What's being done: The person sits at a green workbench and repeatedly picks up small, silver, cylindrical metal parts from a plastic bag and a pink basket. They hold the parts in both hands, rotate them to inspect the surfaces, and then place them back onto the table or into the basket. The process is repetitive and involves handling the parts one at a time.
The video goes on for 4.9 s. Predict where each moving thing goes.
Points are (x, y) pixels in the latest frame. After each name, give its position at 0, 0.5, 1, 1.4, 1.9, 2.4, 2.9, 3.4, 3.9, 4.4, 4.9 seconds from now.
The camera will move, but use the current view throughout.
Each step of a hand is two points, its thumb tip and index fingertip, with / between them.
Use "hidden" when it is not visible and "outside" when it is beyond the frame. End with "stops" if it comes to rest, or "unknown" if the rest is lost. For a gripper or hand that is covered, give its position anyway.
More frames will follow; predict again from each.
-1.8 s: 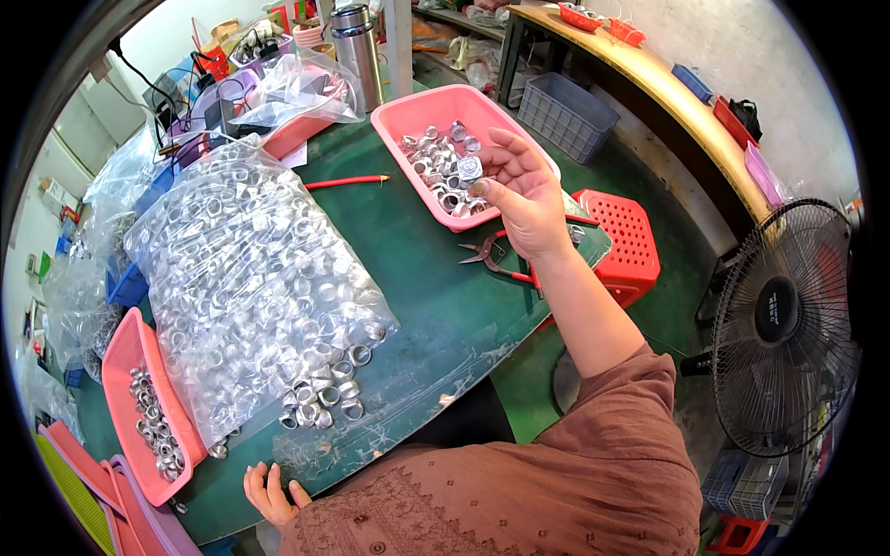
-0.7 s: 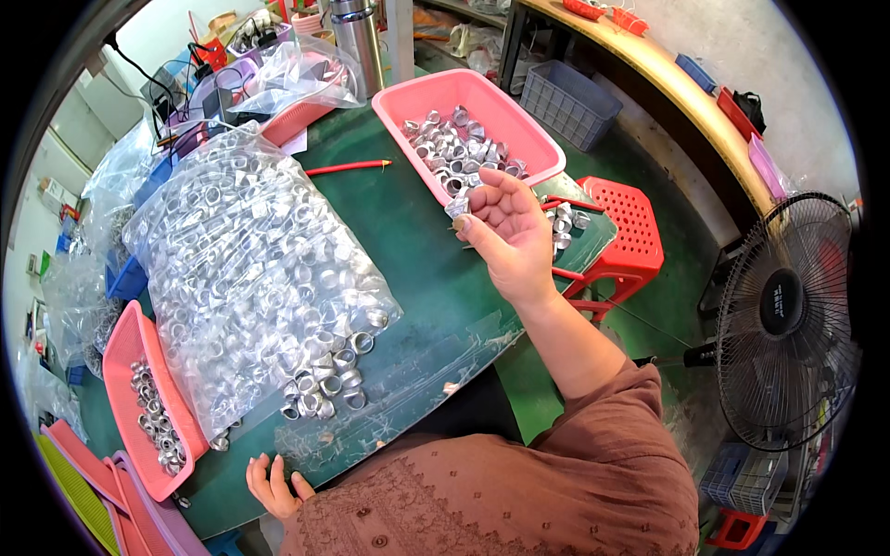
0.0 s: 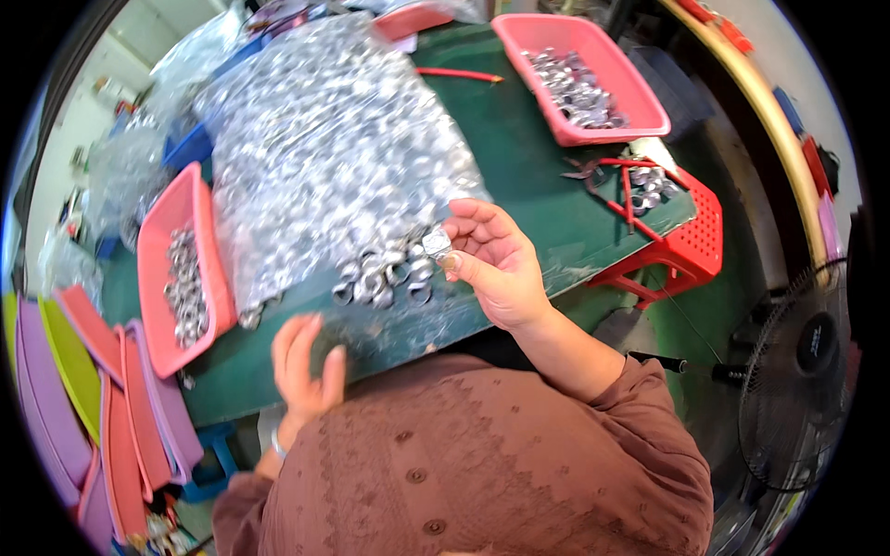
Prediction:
silver metal ring: (437, 243) (362, 308) (356, 315) (360, 313) (364, 314) stops
left hand: (332, 351)/(316, 320) (361, 321)/(363, 300) (354, 328)/(354, 310) (357, 327)/(358, 308) (362, 327)/(362, 310) (365, 327)/(366, 309) (363, 324)/(368, 306) (361, 322)/(373, 304) (364, 320)/(377, 305) (365, 320)/(380, 310) (361, 322)/(379, 302)
right hand: (453, 260)/(455, 207) (380, 320)/(372, 269) (376, 321)/(365, 276) (378, 321)/(366, 276) (380, 321)/(366, 275) (382, 319)/(369, 278) (380, 320)/(368, 280) (377, 317)/(369, 280) (377, 316)/(372, 284) (380, 315)/(374, 285) (372, 325)/(373, 277)

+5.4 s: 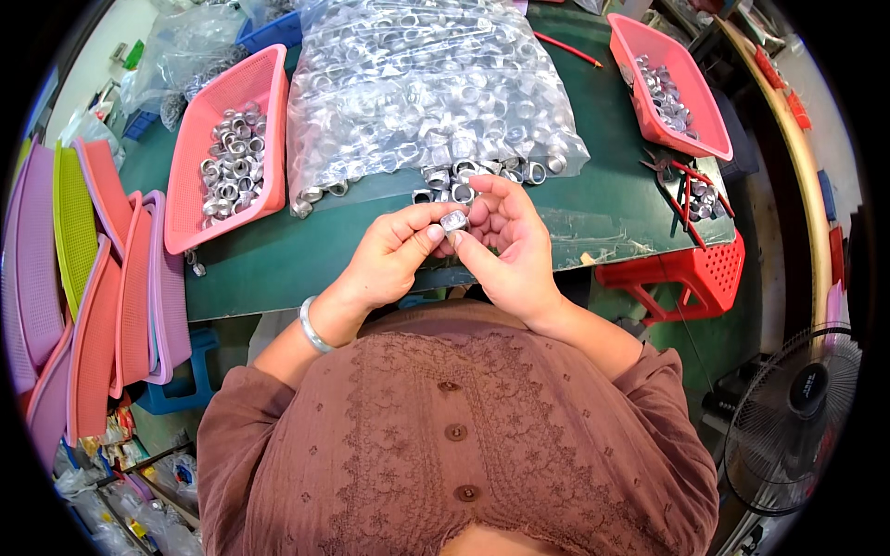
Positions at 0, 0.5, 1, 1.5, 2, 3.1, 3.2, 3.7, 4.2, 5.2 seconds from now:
silver metal ring: (453, 221) (453, 220) (482, 204) hidden hidden hidden hidden hidden hidden hidden
silver metal ring: hidden hidden hidden (501, 219) (509, 218) (551, 215) (540, 216) (502, 211) hidden hidden
silver metal ring: hidden hidden hidden (463, 214) (463, 214) (498, 187) (488, 194) (450, 219) (437, 211) (404, 232)
left hand: (441, 227)/(463, 212) (441, 227)/(463, 212) (463, 228)/(472, 204) (404, 234)/(406, 210) (424, 255)/(429, 233) (486, 172)/(489, 178) (479, 180)/(486, 189) (441, 211)/(449, 209) (421, 207)/(435, 194) (392, 213)/(408, 212)
right hand: (456, 235)/(471, 185) (460, 232)/(470, 180) (497, 213)/(496, 164) (655, 101)/(667, 79) (501, 225)/(519, 198) (568, 226)/(557, 186) (559, 225)/(546, 190) (526, 213)/(505, 184) (691, 104)/(691, 84) (464, 207)/(487, 176)

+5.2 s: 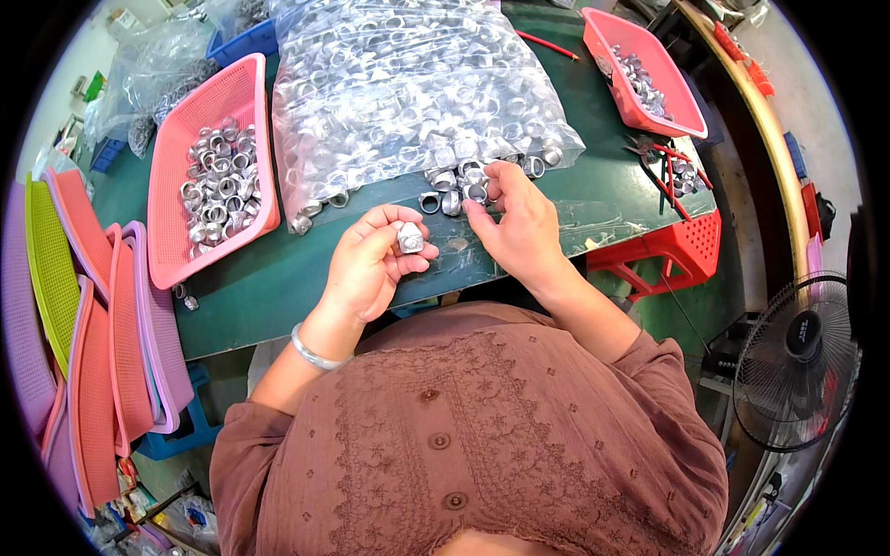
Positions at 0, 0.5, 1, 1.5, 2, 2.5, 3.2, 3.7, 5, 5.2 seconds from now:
silver metal ring: (410, 238) (413, 237) (428, 225) (353, 211) hidden hidden hidden hidden hidden hidden
silver metal ring: (476, 192) (481, 202) (477, 208) (390, 188) hidden hidden hidden hidden hidden hidden
silver metal ring: (476, 215) (476, 215) (476, 215) (476, 215) (480, 218) (495, 222) (484, 218) (470, 214) (415, 249) (403, 246)
silver metal ring: (430, 202) (430, 202) (430, 202) (430, 202) (430, 202) (438, 208) (431, 208) (434, 213) (396, 233) (381, 232)
left hand: (400, 219)/(417, 217) (445, 231)/(449, 209) (470, 223)/(470, 200) (383, 198)/(376, 178) (303, 179)/(304, 150) (430, 222)/(428, 211) (422, 221)/(425, 210) (423, 221)/(434, 221) (413, 242)/(404, 233) (399, 241)/(387, 230)
right hand: (470, 206)/(490, 174) (502, 200)/(485, 186) (500, 207)/(477, 190) (507, 196)/(495, 168) (481, 235)/(483, 209) (497, 239)/(504, 230) (494, 234)/(494, 223) (483, 229)/(476, 220) (434, 268)/(428, 251) (428, 271)/(420, 251)

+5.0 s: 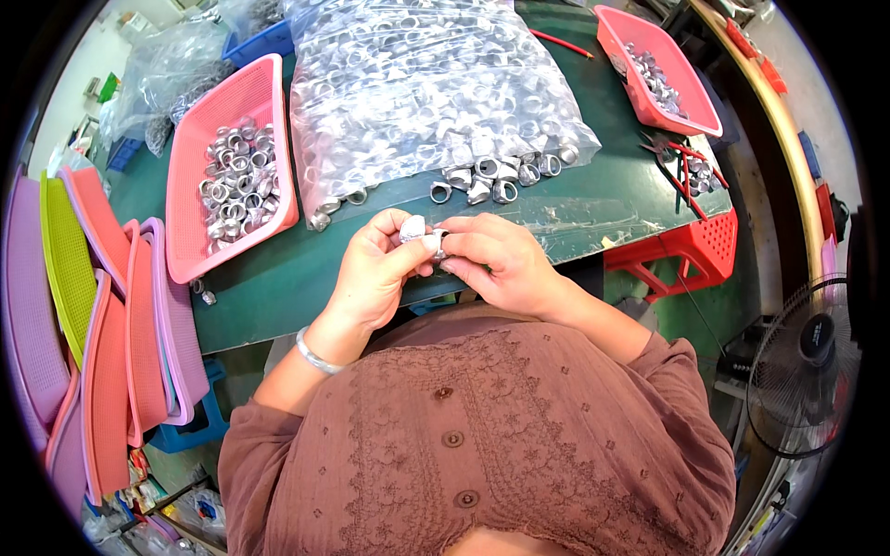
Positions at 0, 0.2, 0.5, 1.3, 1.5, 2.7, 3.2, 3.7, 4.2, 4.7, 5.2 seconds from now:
silver metal ring: (432, 245) (420, 242) (249, 162) hidden hidden hidden hidden hidden hidden hidden hidden
silver metal ring: (413, 229) (399, 228) (237, 167) hidden hidden hidden hidden hidden hidden hidden hidden
silver metal ring: (441, 192) (441, 192) (441, 192) (439, 204) (424, 204) (413, 236) hidden hidden hidden hidden hidden
silver metal ring: (478, 193) (478, 193) (478, 193) (465, 220) (463, 221) (432, 229) hidden hidden hidden hidden hidden
silver metal ring: hidden hidden hidden hidden hidden hidden hidden (377, 174) (401, 204) (418, 224) (422, 234)
silver metal ring: hidden hidden hidden hidden hidden (460, 185) (460, 185) (455, 199) (456, 200) (452, 212) (459, 213)
left hand: (430, 239)/(421, 230) (416, 237)/(404, 226) (261, 171)/(248, 161) (438, 212)/(431, 191) (427, 218)/(423, 197) (436, 247)/(434, 212) (247, 172)/(231, 152) (378, 183)/(364, 173) (394, 204)/(396, 202) (420, 220)/(427, 212) (426, 230)/(434, 221)
right hand: (451, 264)/(445, 247) (445, 267)/(437, 248) (488, 209)/(492, 189) (473, 226)/(468, 202) (475, 224)/(466, 205) (489, 213)/(481, 192) (472, 199)/(467, 177) (460, 224)/(468, 209) (458, 210)/(463, 190) (466, 227)/(461, 178) (473, 223)/(455, 185)

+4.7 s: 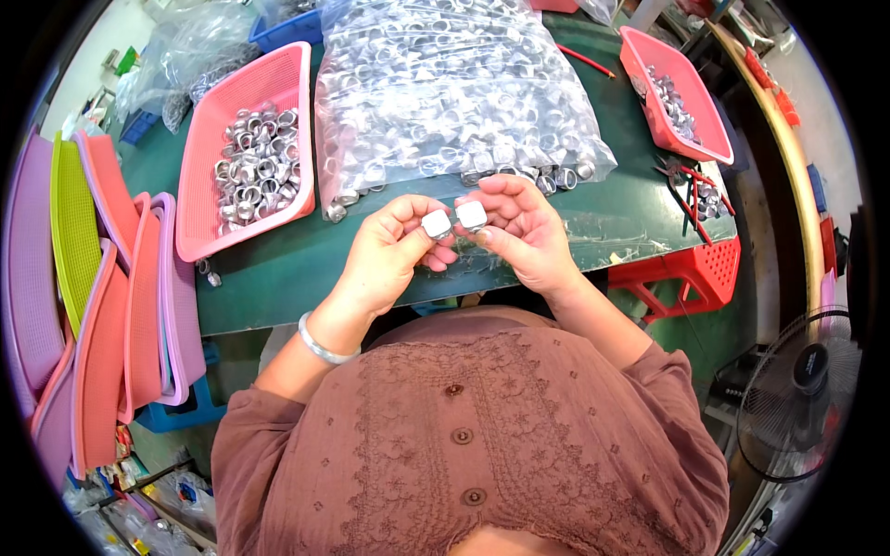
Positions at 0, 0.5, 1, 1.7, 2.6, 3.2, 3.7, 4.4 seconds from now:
silver metal ring: (437, 224) (440, 234) (430, 253) hidden hidden hidden hidden hidden
silver metal ring: (471, 215) (478, 217) (437, 239) hidden hidden hidden hidden hidden
silver metal ring: hidden hidden hidden hidden (453, 200) (445, 206) (438, 218) (427, 225)
silver metal ring: hidden hidden (520, 201) (519, 200) (519, 200) (590, 147) hidden hidden
left hand: (440, 220)/(446, 213) (445, 230)/(453, 223) (431, 241)/(446, 228) (449, 213)/(461, 190) (462, 210)/(450, 208) (446, 223)/(451, 207) (426, 218)/(440, 221) (414, 223)/(439, 221)
right hand: (484, 231)/(482, 183) (492, 228)/(476, 189) (461, 253)/(458, 219) (526, 219)/(529, 210) (526, 219)/(524, 212) (601, 156)/(599, 148) (609, 142)/(609, 129) (475, 232)/(476, 223)

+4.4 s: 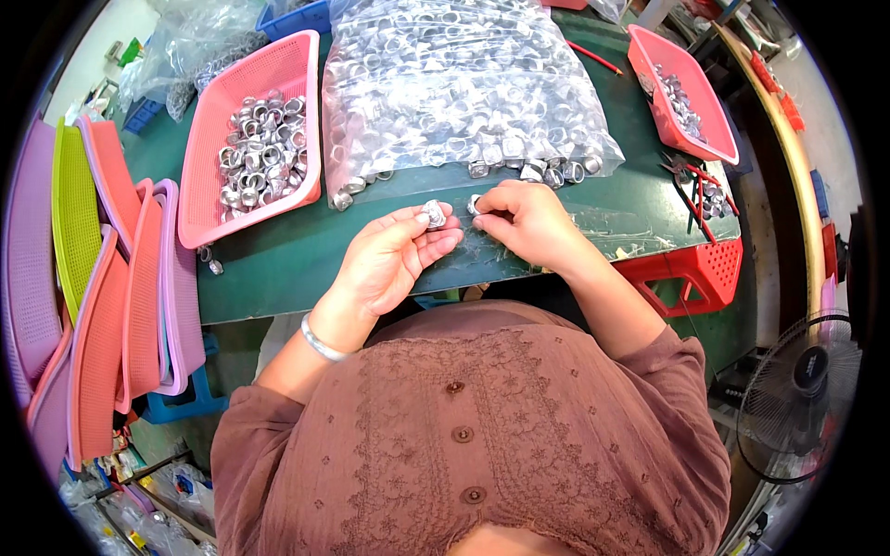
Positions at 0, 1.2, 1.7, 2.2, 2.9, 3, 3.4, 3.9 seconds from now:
silver metal ring: (434, 214) (449, 215) (450, 218) (398, 210) hidden hidden hidden hidden
silver metal ring: (476, 206) (474, 217) (474, 220) (420, 217) hidden hidden hidden hidden
silver metal ring: hidden hidden hidden hidden (494, 161) (496, 166) (513, 189) (518, 193)
left hand: (421, 212)/(446, 211) (427, 211)/(454, 226) (436, 224)/(459, 222) (407, 212)/(408, 211) (455, 197)/(455, 169) (469, 189)/(467, 163) (477, 187)/(468, 171) (462, 183)/(449, 177)
right hand: (482, 223)/(483, 213) (481, 236)/(477, 222) (480, 240)/(479, 228) (474, 235)/(472, 219) (504, 176)/(502, 152) (505, 180)/(506, 156) (516, 209)/(514, 175) (515, 217)/(519, 179)

